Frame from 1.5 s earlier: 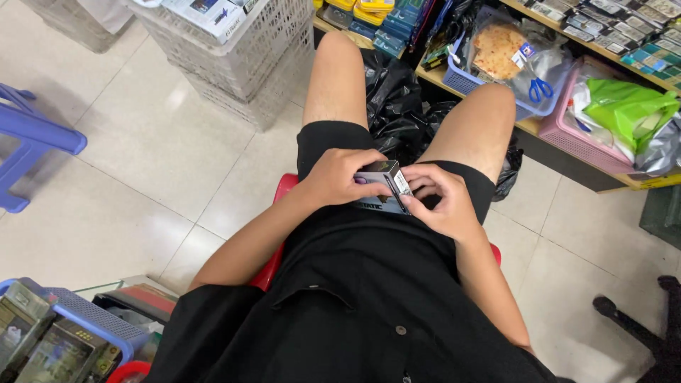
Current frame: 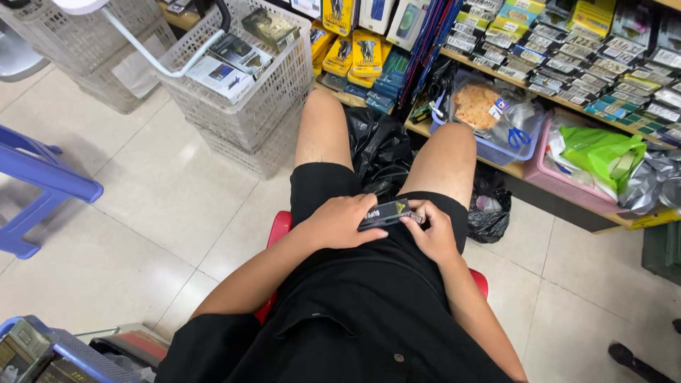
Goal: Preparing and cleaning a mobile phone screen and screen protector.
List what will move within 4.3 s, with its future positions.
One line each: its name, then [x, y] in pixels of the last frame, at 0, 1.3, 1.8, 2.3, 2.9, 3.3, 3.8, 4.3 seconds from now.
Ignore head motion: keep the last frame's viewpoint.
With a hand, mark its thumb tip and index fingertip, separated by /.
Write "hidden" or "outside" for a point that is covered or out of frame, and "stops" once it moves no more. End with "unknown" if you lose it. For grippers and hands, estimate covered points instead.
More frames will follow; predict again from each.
screen protector box: [385, 214] [390, 239] [304, 179] [320, 188] [327, 191] [336, 197] [343, 192] [341, 183]
stack of white sleeved screen protectors: hidden [413, 219] [428, 204] [418, 210] [399, 213] [392, 212] [426, 221] [426, 221]
white protector sleeve: hidden hidden hidden hidden [465, 231] [450, 236] [470, 227] [443, 221]
left hand: [383, 233]/[372, 208] [386, 264]/[396, 224] [250, 217]/[234, 168] [305, 214]/[288, 194] [315, 229]/[314, 186] [318, 244]/[324, 191] [343, 221]/[345, 181] [413, 255]/[458, 224]
right hand: [403, 219]/[416, 218] [421, 197]/[393, 197] [444, 201]/[429, 188] [455, 235]/[462, 224] [487, 228]/[487, 219] [469, 230]/[469, 219] [495, 221]/[497, 213] [458, 210]/[497, 195]

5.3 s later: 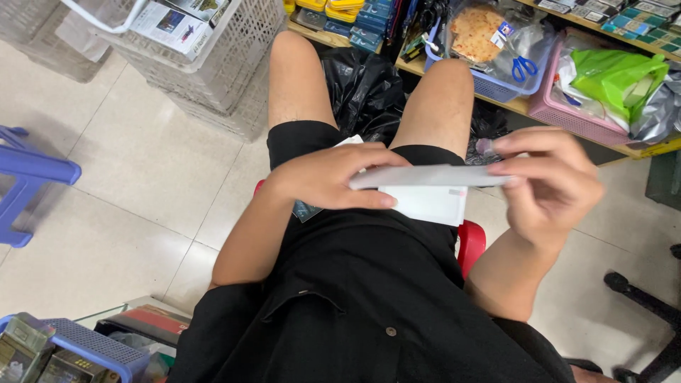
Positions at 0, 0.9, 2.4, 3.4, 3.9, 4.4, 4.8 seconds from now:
white protector sleeve: [426, 177] [376, 102] [430, 156] [392, 155] [391, 153] [387, 167] [390, 157]
black-edged glass screen protector: hidden [398, 138] [440, 174] [540, 146] [514, 141] [471, 144] hidden
left hand: [389, 207]/[408, 170] [377, 136]/[436, 134] [421, 158]/[439, 193] [411, 156]/[413, 131] [409, 151]/[410, 121] [414, 161]/[419, 135] [409, 154]/[414, 119]
right hand: [507, 169]/[507, 165] [454, 175]/[465, 122] [529, 138]/[493, 63] [584, 166]/[632, 149] [555, 161]/[602, 154] [511, 139]/[572, 121] [420, 166]/[424, 143]

